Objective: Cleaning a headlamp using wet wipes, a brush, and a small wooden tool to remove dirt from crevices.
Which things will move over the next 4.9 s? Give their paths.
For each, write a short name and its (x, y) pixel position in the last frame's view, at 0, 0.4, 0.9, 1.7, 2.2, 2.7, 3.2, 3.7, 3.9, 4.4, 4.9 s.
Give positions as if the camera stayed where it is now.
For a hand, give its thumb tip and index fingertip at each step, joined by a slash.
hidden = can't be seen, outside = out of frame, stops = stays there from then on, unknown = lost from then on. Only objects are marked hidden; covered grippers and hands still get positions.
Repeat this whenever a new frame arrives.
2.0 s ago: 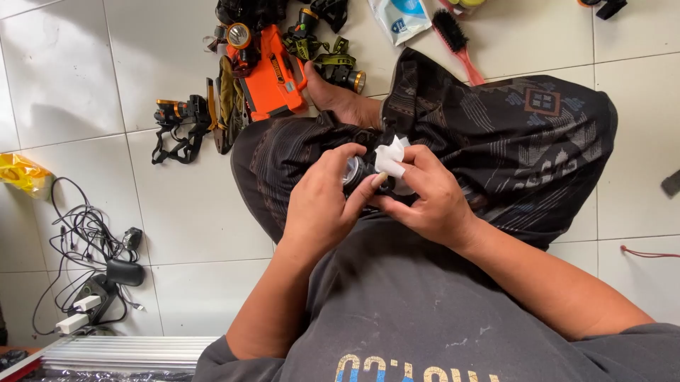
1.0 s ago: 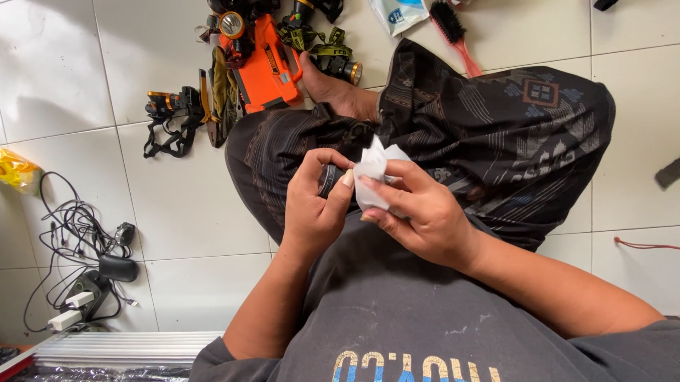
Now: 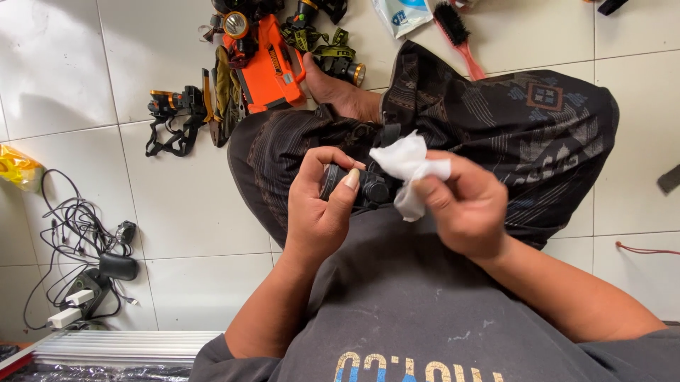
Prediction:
black headlamp: (361, 186) (341, 187) (344, 188) (355, 177) (356, 180) (361, 185) (363, 189) (365, 197) (363, 196) (350, 183) (353, 183)
white wet wipe: (407, 168) (390, 178) (381, 174) (396, 163) (387, 166) (393, 163) (396, 170) (397, 177) (392, 178) (461, 142) (418, 175)
left hand: (354, 175)/(352, 169) (356, 187)/(352, 167) (362, 186)/(354, 169) (345, 165)/(342, 159) (351, 164)/(344, 162) (357, 171)/(346, 168) (358, 177)/(348, 174) (362, 192)/(355, 176) (363, 190)/(357, 175) (338, 177)/(337, 162) (340, 179)/(339, 164)
right hand: (414, 183)/(413, 179) (406, 212)/(397, 197) (395, 213)/(405, 207) (410, 161)/(422, 161) (384, 193)/(398, 188) (387, 200)/(400, 189) (387, 206)/(407, 200) (409, 203)/(414, 192) (403, 197)/(407, 185) (488, 134)/(481, 125) (438, 207)/(433, 184)

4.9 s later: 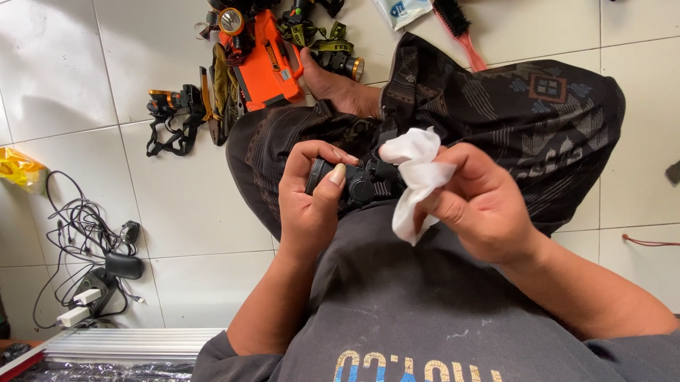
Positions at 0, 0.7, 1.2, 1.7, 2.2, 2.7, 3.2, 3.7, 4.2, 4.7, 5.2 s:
black headlamp: (351, 181) (345, 187) (348, 188) (346, 168) (358, 171) (361, 182) (367, 184) (366, 183) (367, 187) (371, 185) (369, 172)
white wet wipe: (416, 172) (387, 162) (383, 159) (427, 149) (396, 153) (396, 163) (400, 164) (400, 164) (403, 166) (403, 163) (480, 126)
left hand: (338, 178)/(337, 162) (367, 183)/(354, 165) (365, 176)/(360, 164) (333, 152)/(330, 149) (349, 156)/(344, 152) (352, 168)/(345, 166) (360, 171)/(351, 171) (358, 172)/(348, 172) (360, 177)/(350, 174) (364, 181)/(357, 164) (349, 156)/(358, 149)
right hand: (436, 204)/(431, 181) (394, 210)/(399, 198) (385, 180)/(396, 181) (436, 165)/(445, 158) (385, 184)/(394, 176) (396, 200)/(410, 188) (397, 206)/(409, 191) (394, 209)/(407, 193) (409, 205)/(412, 191) (411, 173)/(413, 153) (486, 148)/(499, 133)

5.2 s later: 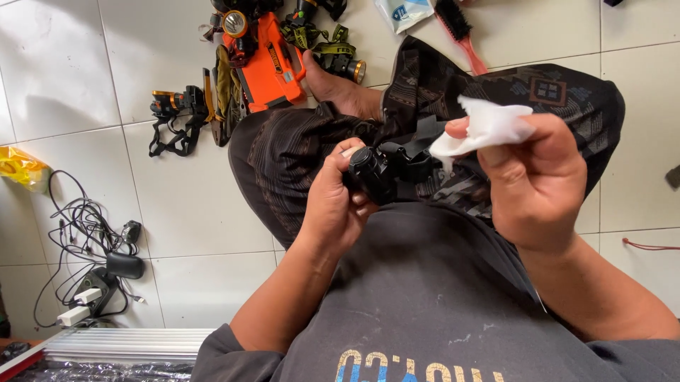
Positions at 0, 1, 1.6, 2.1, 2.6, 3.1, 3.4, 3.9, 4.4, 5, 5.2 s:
black headlamp: (372, 173) (388, 192) (403, 193) (389, 183) (388, 180) (384, 185) (387, 190) (388, 188) (403, 193) (390, 187) (393, 196)
white wet wipe: (483, 127) (451, 156) (460, 147) (444, 147) (434, 147) (415, 146) (412, 141) (416, 143) (508, 125) (446, 141) (432, 153)
left hand: (351, 157)/(361, 149) (377, 179)/(394, 172) (383, 175)/(395, 169) (373, 171)/(386, 161) (370, 176)/(375, 164) (369, 183)/(369, 172) (375, 191)/(371, 179) (372, 184)/(371, 173) (379, 175)/(388, 168) (374, 170)/(391, 159) (376, 175)/(393, 169)
right hand: (490, 150)/(503, 135) (398, 203)/(418, 192) (453, 180)/(458, 161) (414, 205)/(408, 197) (406, 205)/(415, 200) (411, 207)/(421, 202) (418, 215)/(429, 206) (425, 207)/(423, 190) (521, 138)/(534, 128) (404, 189)/(400, 160) (416, 198)/(403, 179)

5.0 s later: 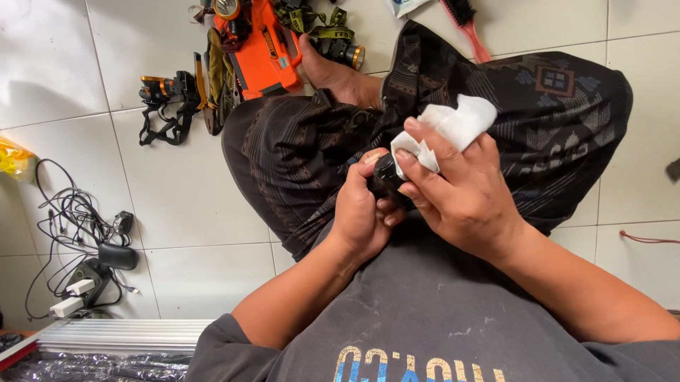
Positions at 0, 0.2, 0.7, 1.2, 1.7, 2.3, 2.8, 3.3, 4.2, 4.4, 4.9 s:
black headlamp: (388, 178) (391, 188) (393, 179) (345, 128) (328, 39) outside outside (329, 5) (329, 24) (330, 31) (322, 23)
white wet wipe: (446, 131) (432, 143) (454, 127) (434, 71) (410, 45) stops
pink brush with black bristles: (465, 22) (465, 22) (465, 22) (465, 22) (448, 21) (499, 42) outside outside (366, 5) (438, 17) (438, 3)
left hand: (371, 161)/(389, 150) (373, 166)/(391, 160) (377, 164)/(387, 161) (320, 115)/(325, 122) (318, 20)/(318, 29) outside outside outside (317, 12)/(322, 16) (311, 17)/(323, 15) (308, 4)/(318, 7)
right hand: (402, 181)/(399, 151) (415, 191)/(401, 171) (420, 187)/(413, 163) (465, 59)/(468, 57) (448, 25)/(469, 15) (505, 59)/(516, 54) (388, 22)/outside (380, 17)/outside (395, 31)/(379, 19) (448, 32)/(439, 32) (411, 68)/(418, 57)

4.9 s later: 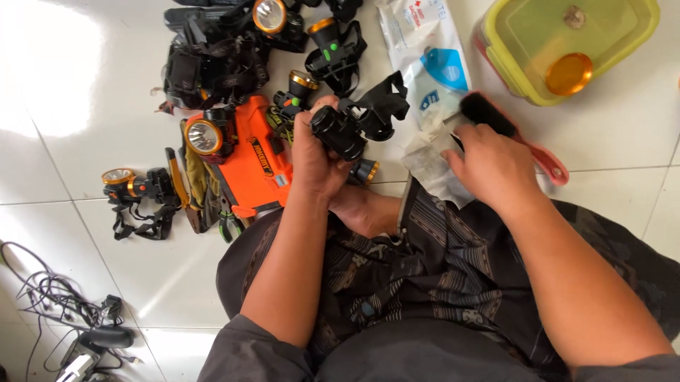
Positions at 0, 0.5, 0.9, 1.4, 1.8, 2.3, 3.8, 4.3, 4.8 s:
black headlamp: (338, 132) (342, 133) (350, 134) (375, 143) (384, 149) (380, 147) (391, 161) (395, 157) (448, 152)
white wet wipe: (432, 166) (412, 173) (418, 175) (409, 147) (408, 165) (423, 155) (429, 151) (436, 147) (490, 150)
left hand: (318, 110)/(332, 106) (321, 111)/(334, 108) (332, 113)/(342, 111) (360, 119)/(368, 120) (371, 126)/(381, 129) (364, 123)/(379, 124) (385, 132)/(394, 139) (385, 128)/(394, 137) (441, 118)/(452, 135)
right hand: (451, 154)/(461, 133) (431, 169)/(433, 163) (431, 154)/(441, 150) (408, 145)/(399, 133) (412, 144)/(407, 138) (432, 150)/(438, 135) (418, 153)/(418, 146) (419, 148)/(419, 143) (482, 157)/(496, 110)

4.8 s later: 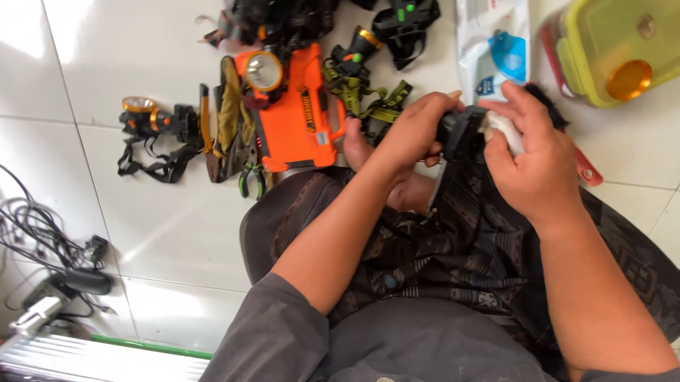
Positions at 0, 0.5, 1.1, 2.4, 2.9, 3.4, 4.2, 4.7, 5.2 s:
black headlamp: (458, 132) (496, 110) (481, 86) (416, 84) (385, 117) (354, 124) (358, 118) stops
white wet wipe: (504, 129) (569, 106) (574, 52) (491, 38) (431, 95) (393, 95) (402, 90) stops
wooden-handled pick tool: hidden (295, 160) hidden (523, 140) (515, 159) (437, 142) (418, 121) (417, 117) (415, 114)
left hand: (449, 95)/(462, 112) (481, 74)/(498, 90) (448, 48)/(479, 52) (380, 45)/(403, 69) (365, 91)/(384, 93) (337, 93)/(351, 95) (339, 86)/(352, 90) (345, 85)/(357, 93) (344, 84)/(358, 92)
right hand: (495, 137)/(511, 84) outside/(669, 37) (322, 173)/(322, 165) (509, 145)/(515, 132) (487, 157)/(501, 138) (425, 156)/(424, 129) (411, 137)/(410, 111) (408, 132)/(404, 108) (404, 133)/(402, 108)

